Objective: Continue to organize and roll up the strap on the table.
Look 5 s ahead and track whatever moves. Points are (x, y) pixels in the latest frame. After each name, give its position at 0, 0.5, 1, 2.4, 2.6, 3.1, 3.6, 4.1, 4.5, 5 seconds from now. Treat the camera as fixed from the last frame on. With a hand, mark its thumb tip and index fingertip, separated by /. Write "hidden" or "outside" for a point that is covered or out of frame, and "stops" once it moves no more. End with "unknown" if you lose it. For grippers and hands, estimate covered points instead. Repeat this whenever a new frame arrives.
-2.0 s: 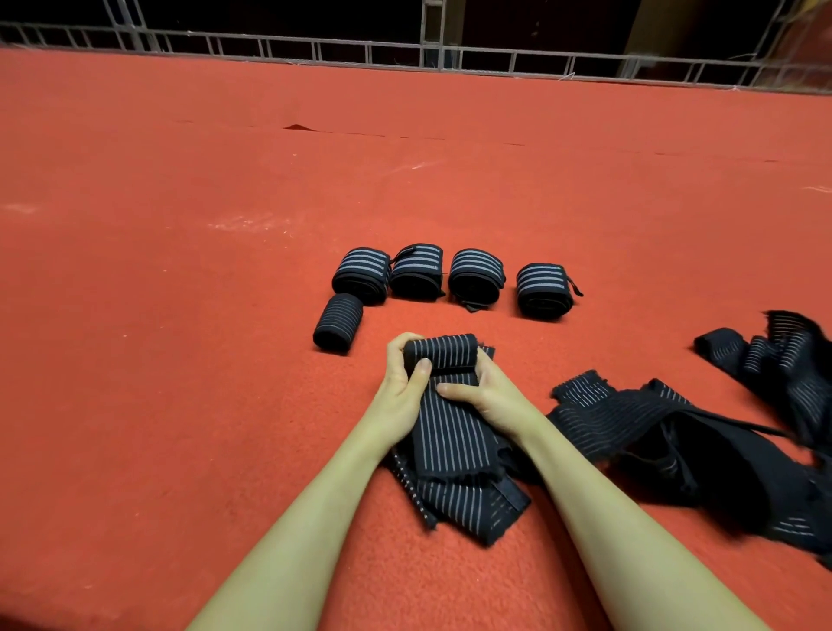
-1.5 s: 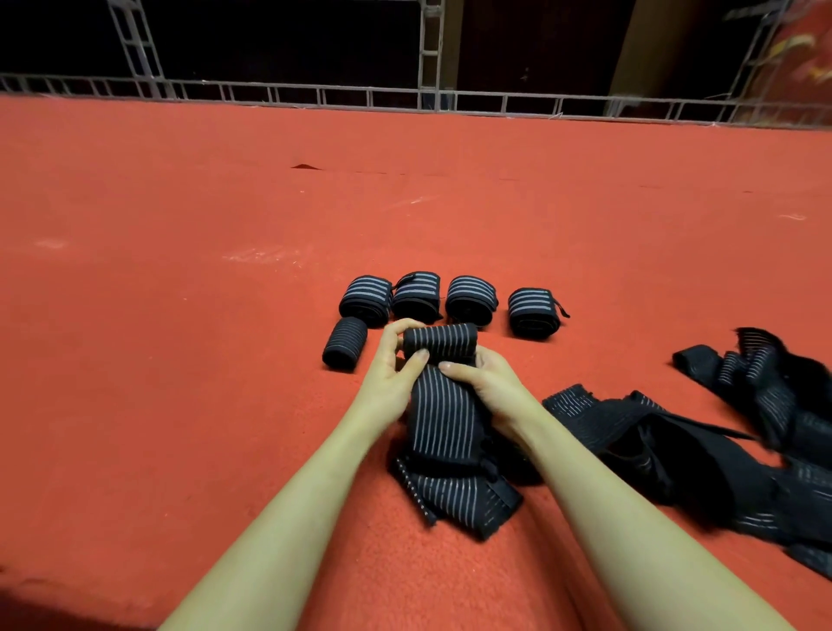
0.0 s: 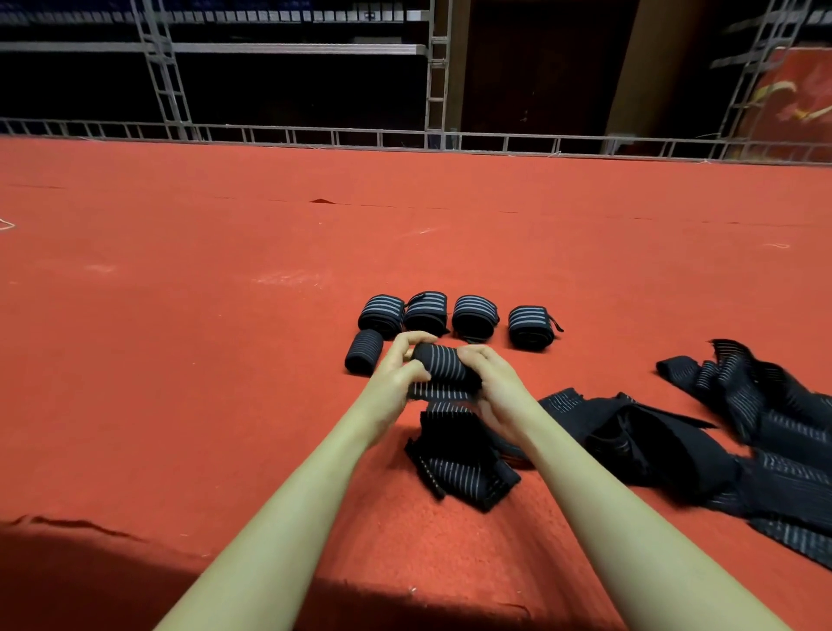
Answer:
black pinstriped elastic strap: (445, 370) (429, 357) (401, 343) (388, 358) stops
black pinstriped strap with velcro patch: (462, 462) (462, 462) (462, 462) (461, 426) (459, 408) (443, 396) (459, 389) (444, 360) (453, 383) (441, 382)
right hand: (456, 352)/(452, 354) (429, 353)/(440, 350) (399, 326)/(408, 329) (472, 375)/(471, 375) (470, 350)/(472, 355) (442, 418)/(437, 396) (453, 337)/(461, 347) (469, 355)/(472, 354) (458, 334)/(453, 329) (469, 367)/(444, 357)

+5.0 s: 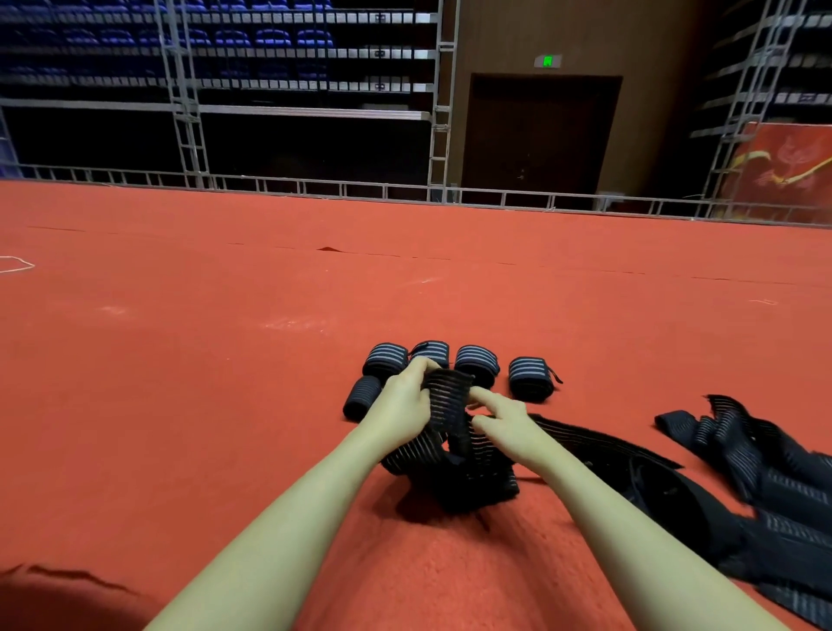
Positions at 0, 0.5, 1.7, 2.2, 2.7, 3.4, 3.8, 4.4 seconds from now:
black pinstriped strap with velcro patch: (449, 436) (417, 413) (469, 397) (469, 414) (463, 430) (456, 415) (471, 413) (463, 403)
left hand: (426, 384)/(442, 370) (405, 356)/(401, 349) (401, 353)/(416, 334) (452, 391)/(449, 375) (425, 391)/(428, 379) (417, 301)/(429, 301) (483, 299)/(488, 304) (461, 293)/(456, 286)
right hand: (473, 419)/(448, 408) (422, 418)/(426, 416) (490, 342)/(491, 344) (491, 355)/(493, 358) (517, 340)/(516, 347) (523, 307)/(513, 295) (484, 295)/(489, 288) (486, 295)/(465, 292)

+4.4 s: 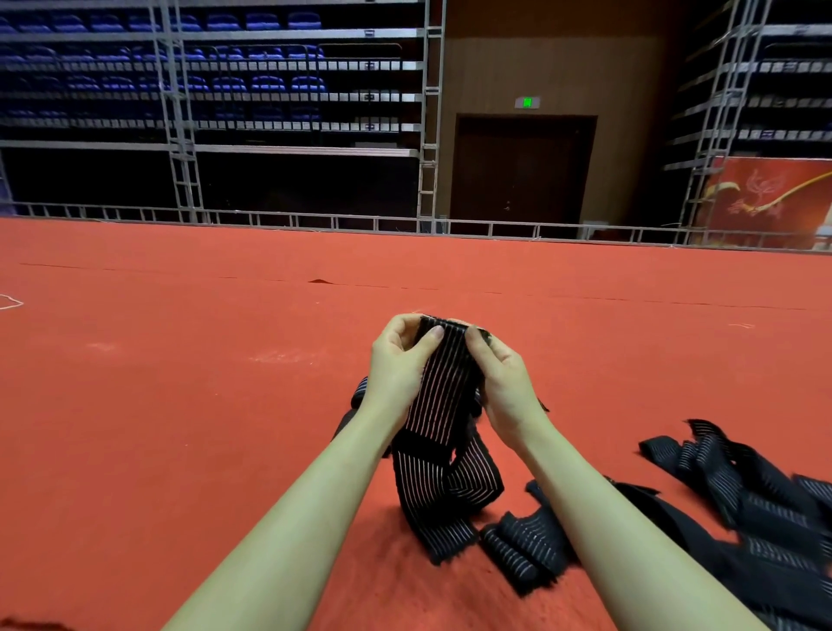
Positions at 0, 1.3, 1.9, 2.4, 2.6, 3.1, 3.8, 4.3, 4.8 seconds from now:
black pinstriped strap with velcro patch: (439, 436) (444, 401) (449, 428) (476, 449) (468, 483) (455, 538) (455, 535) (455, 533) (453, 525)
left hand: (440, 329)/(435, 322) (443, 214)/(441, 216) (445, 276)/(442, 273) (437, 291)/(432, 284) (433, 352)/(430, 348) (415, 440)/(434, 434) (426, 463)/(433, 451) (430, 445)/(432, 443) (426, 462)/(433, 444)
right hand: (463, 330)/(444, 327) (457, 278)/(464, 258) (483, 285)/(472, 274) (489, 270)/(498, 294) (470, 337)/(471, 352) (465, 440)/(453, 431) (460, 453)/(453, 443) (440, 467)/(449, 438) (453, 467)/(445, 448)

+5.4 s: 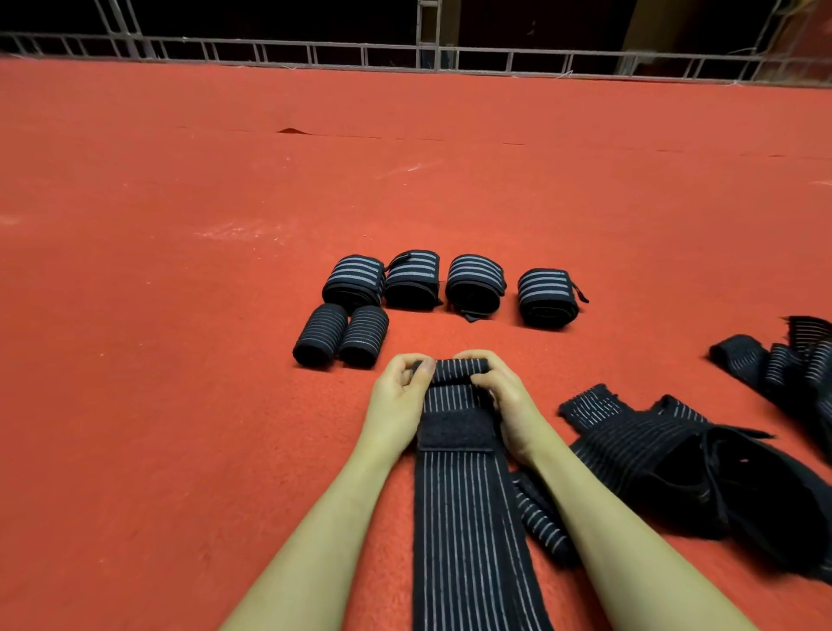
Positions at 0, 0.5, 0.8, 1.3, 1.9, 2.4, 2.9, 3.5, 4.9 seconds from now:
black pinstriped strap with velcro patch: (464, 462) (463, 458) (459, 456) (458, 473) (463, 474) (466, 480) (465, 483) (448, 469) (440, 414)
left hand: (432, 361)/(436, 360) (438, 361)/(441, 359) (428, 357)/(431, 352) (414, 344)/(416, 327) (419, 350)/(424, 331) (417, 394)/(432, 370) (430, 373)/(435, 367) (423, 401)/(434, 373) (414, 365)/(407, 343)
right hand: (465, 377)/(451, 363) (453, 378)/(459, 356) (443, 396)/(462, 351) (438, 383)/(483, 356) (465, 386)/(502, 414) (473, 374)/(455, 391) (465, 384)/(459, 355) (457, 373)/(448, 372) (468, 382)/(480, 417)

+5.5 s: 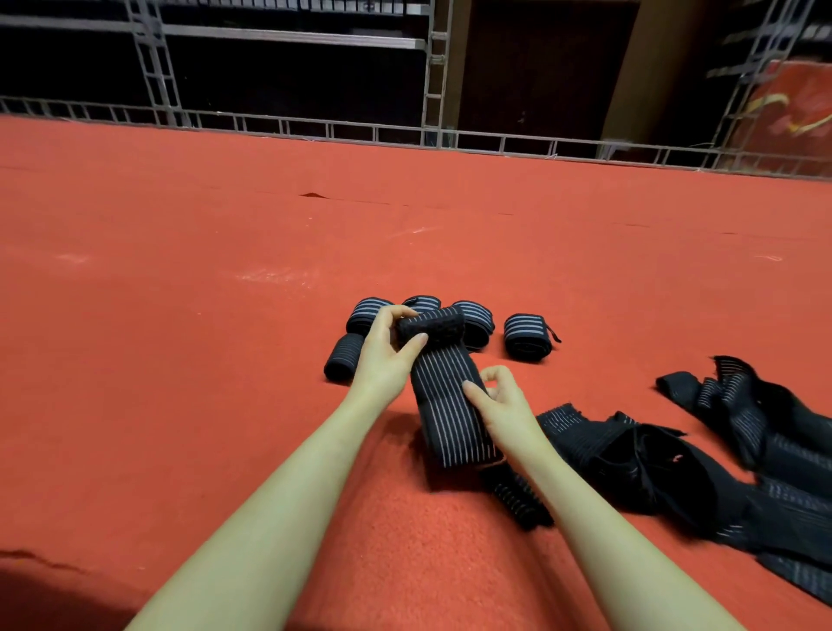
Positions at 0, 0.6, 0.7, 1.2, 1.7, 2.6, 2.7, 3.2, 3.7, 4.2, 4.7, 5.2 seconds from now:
black pinstriped strap with velcro patch: (445, 380) (447, 452) (445, 456) (449, 442) (448, 434) (448, 408) (450, 407) (441, 406) (423, 352) (416, 359) stops
black pinstriped strap with frayed end: (578, 446) (578, 446) (578, 446) (578, 446) (578, 446) (578, 446) (578, 446) (578, 446) (578, 446) (578, 446) (578, 446) (520, 496)
left hand: (423, 335)/(418, 316) (429, 395)/(424, 377) (426, 404)/(422, 385) (422, 419)/(439, 407) (436, 409)/(439, 395) (434, 408)/(425, 382) (437, 404)/(434, 391) (428, 397)/(422, 390) (417, 348)/(411, 335) (407, 344)/(403, 337) (454, 414)/(458, 404) (499, 486)/(496, 465)
right hand: (462, 384)/(470, 384) (446, 439)/(442, 445) (451, 413)/(450, 422) (448, 395)/(446, 396) (460, 386)/(450, 398) (455, 396)/(452, 390) (455, 403)/(454, 391) (446, 401)/(456, 385) (430, 352)/(442, 341) (428, 366)/(426, 359) (481, 432)/(470, 427) (512, 481)/(503, 449)

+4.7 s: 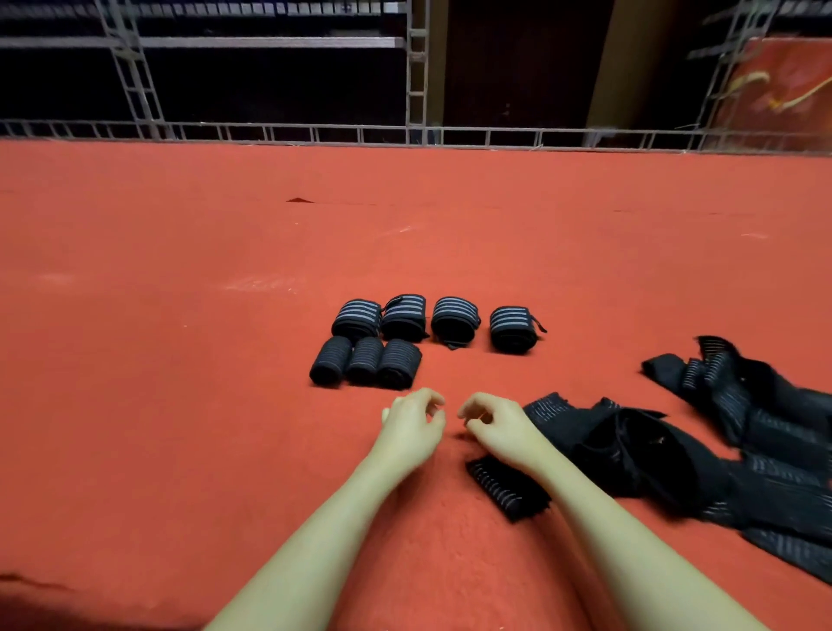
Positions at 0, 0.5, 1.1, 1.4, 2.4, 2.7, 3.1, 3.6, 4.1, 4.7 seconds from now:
black pinstriped strap with frayed end: (514, 484) (511, 489) (488, 409) (452, 416) (434, 442) (436, 443) (470, 427) (478, 427) (478, 423) (484, 321)
black pinstriped elastic strap: (547, 410) (547, 410) (547, 410) (547, 410) (547, 410) (547, 410) (547, 410) (595, 427) (581, 399) (491, 208)
left hand: (440, 410)/(444, 400) (487, 478)/(484, 458) (465, 406)/(456, 393) (436, 382)/(414, 343) (426, 390)/(443, 365) (438, 386)/(448, 384) (452, 366)/(458, 341) (462, 379)/(468, 364) (476, 371)/(479, 361) (456, 223)/(455, 217)
right hand: (468, 426)/(457, 421) (500, 472)/(490, 441) (480, 400)/(487, 370) (456, 389)/(454, 363) (440, 379)/(441, 367) (451, 384)/(451, 394) (525, 374)/(526, 373) (541, 446)/(545, 430) (531, 354)/(527, 355) (520, 216)/(519, 212)

